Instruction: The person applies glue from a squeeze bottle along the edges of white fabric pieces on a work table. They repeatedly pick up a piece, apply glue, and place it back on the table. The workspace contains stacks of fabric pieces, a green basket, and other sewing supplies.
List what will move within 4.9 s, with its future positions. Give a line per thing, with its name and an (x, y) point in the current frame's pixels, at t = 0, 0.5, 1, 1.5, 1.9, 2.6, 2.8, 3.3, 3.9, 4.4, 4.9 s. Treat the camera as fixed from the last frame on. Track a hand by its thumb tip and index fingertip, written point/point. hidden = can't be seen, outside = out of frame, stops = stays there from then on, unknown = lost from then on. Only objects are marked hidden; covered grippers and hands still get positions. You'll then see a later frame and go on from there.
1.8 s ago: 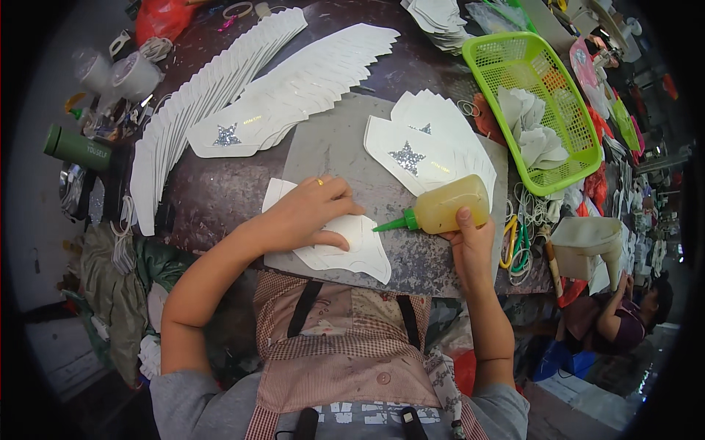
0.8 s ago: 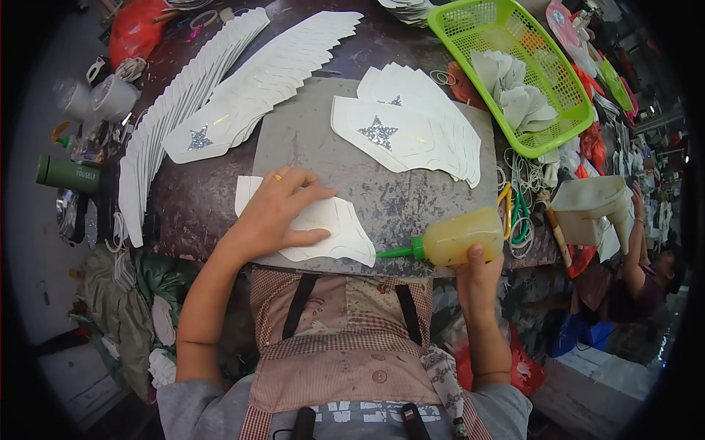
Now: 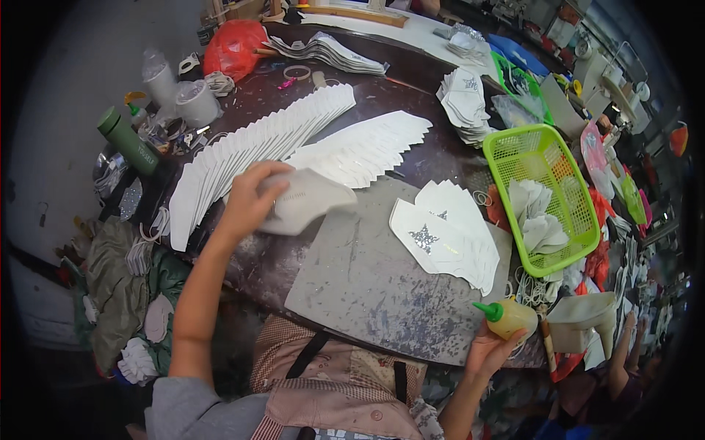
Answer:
yellow glue squeeze bottle with green nozzle: (509, 319) (506, 318) (507, 321) (500, 325) (458, 287) (455, 311) (455, 324) (489, 326) (464, 306) (458, 298) (458, 325)
white fabric piece with glitter star: (441, 242) (441, 242) (438, 245) (368, 298) (350, 290) (350, 289) (349, 288) (342, 293) stops
left hand: (285, 191)/(288, 178) (431, 240)/(443, 214) (443, 254)/(449, 224) (375, 302)/(390, 279) (357, 307)/(374, 283) (360, 305)/(373, 280) (357, 305)/(371, 278) (361, 347)/(388, 318) (367, 318)/(364, 241) (362, 308)/(367, 240) (361, 307)/(371, 252)
right hand: (526, 332)/(517, 308) (523, 331)/(515, 307) (523, 335)/(515, 310) (516, 335)/(507, 311) (474, 288)/(465, 277) (467, 313)/(464, 299) (466, 330)/(464, 313) (509, 336)/(501, 311) (482, 313)/(479, 292) (471, 300)/(466, 286) (472, 327)/(469, 313)

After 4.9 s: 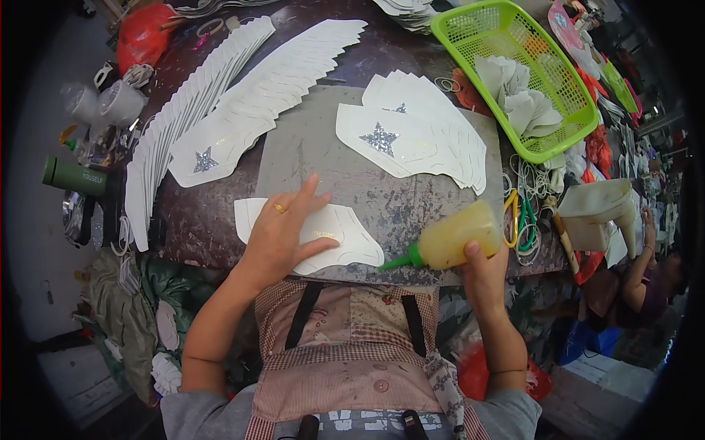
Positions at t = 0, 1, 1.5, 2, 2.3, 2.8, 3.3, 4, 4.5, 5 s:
yellow glue squeeze bottle with green nozzle: (455, 238) (513, 226) (509, 224) (511, 222) (511, 217) (472, 211) (436, 185) (443, 223) (461, 236) (499, 227)
white fabric piece with glitter star: (307, 234) (210, 154) stops
white fabric piece with glitter star: (402, 141) (402, 141) (402, 141) (402, 141) (403, 144) (310, 223) (311, 223) (309, 224) (304, 238) (258, 229)
left hand: (333, 243)/(316, 174) (198, 276)/(166, 268) (205, 294)/(237, 279) (427, 150)/(418, 110) (415, 140)/(418, 126) (335, 240)/(348, 196) (337, 242)/(338, 203) (334, 242)/(338, 203) (330, 241)/(322, 204) (262, 215)/(255, 202)
right hand: (472, 238)/(466, 220) (537, 237)/(522, 212) (533, 237)/(514, 211) (536, 236)/(516, 208) (536, 230)/(516, 202) (499, 219)/(487, 192) (453, 181)/(441, 172) (457, 221)/(450, 206) (483, 242)/(470, 222) (524, 236)/(507, 211)

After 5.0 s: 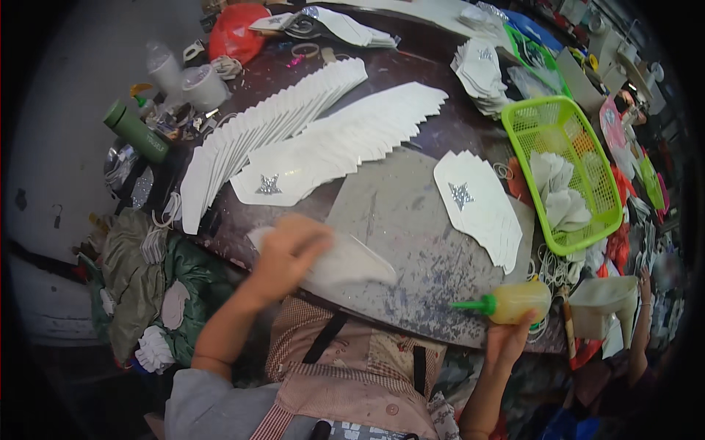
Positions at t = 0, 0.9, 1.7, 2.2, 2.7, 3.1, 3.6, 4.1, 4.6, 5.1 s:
yellow glue squeeze bottle with green nozzle: (515, 302) (529, 300) (532, 301) (481, 266) (477, 268) (481, 295) (489, 309) (512, 308) (532, 303) (530, 297)
white fabric piece with glitter star: (322, 256) (279, 184) (279, 184) (279, 184) (279, 184) (279, 184) (279, 184) (279, 184) hidden hidden
white fabric piece with glitter star: (474, 209) (474, 209) (469, 211) (367, 270) (365, 271) (365, 270) (355, 278) (347, 283) (273, 192) (273, 192)
left hand: (327, 246)/(324, 233) (478, 225)/(481, 193) (482, 218)/(485, 204) (379, 290)/(399, 256) (377, 293)/(398, 256) (377, 291)/(397, 255) (368, 291)/(378, 252) (355, 279)/(359, 266) (333, 164)/(332, 129) (479, 222)/(482, 198)
right hand: (535, 313)/(525, 289) (545, 315)/(534, 287) (548, 315)/(537, 287) (499, 268)/(490, 256) (491, 269)/(484, 259) (496, 297)/(490, 283) (508, 318)/(499, 297) (530, 319)/(524, 294) (548, 318)/(540, 292) (549, 312)/(538, 285)

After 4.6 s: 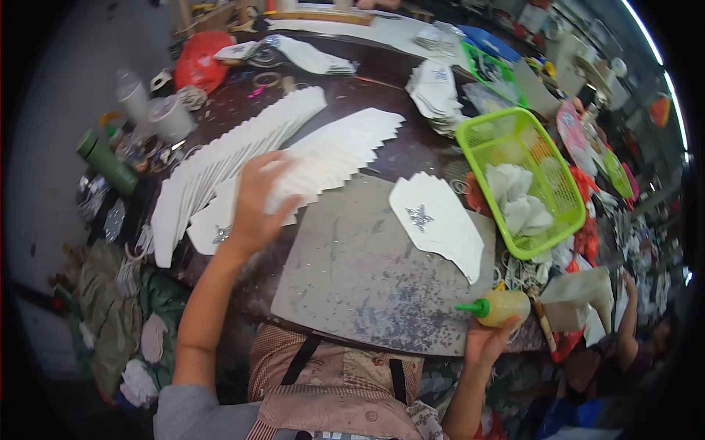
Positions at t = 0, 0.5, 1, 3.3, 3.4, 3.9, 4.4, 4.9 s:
yellow glue squeeze bottle with green nozzle: (501, 308) (498, 303) (446, 288) (496, 311) (497, 312) (500, 309) (465, 301) (434, 277)
white fabric piece with glitter star: (435, 229) (432, 226) (326, 293) (230, 229) stops
white fabric piece with glitter star: hidden hidden (440, 226) (440, 226) (440, 226) (439, 227) (329, 298) (327, 296)
left hand: (294, 195)/(292, 161) (439, 239)/(440, 216) (339, 310)/(352, 276) (253, 211)/(253, 187) (273, 209)/(275, 183) (450, 240)/(453, 214) (343, 311)/(350, 281) (342, 311)/(349, 281)
right hand: (520, 319)/(508, 297) (519, 314)/(505, 290) (465, 289)/(456, 276) (517, 321)/(505, 298) (516, 321)/(505, 298) (518, 322)/(507, 298) (487, 307)/(477, 286) (448, 275)/(441, 267)

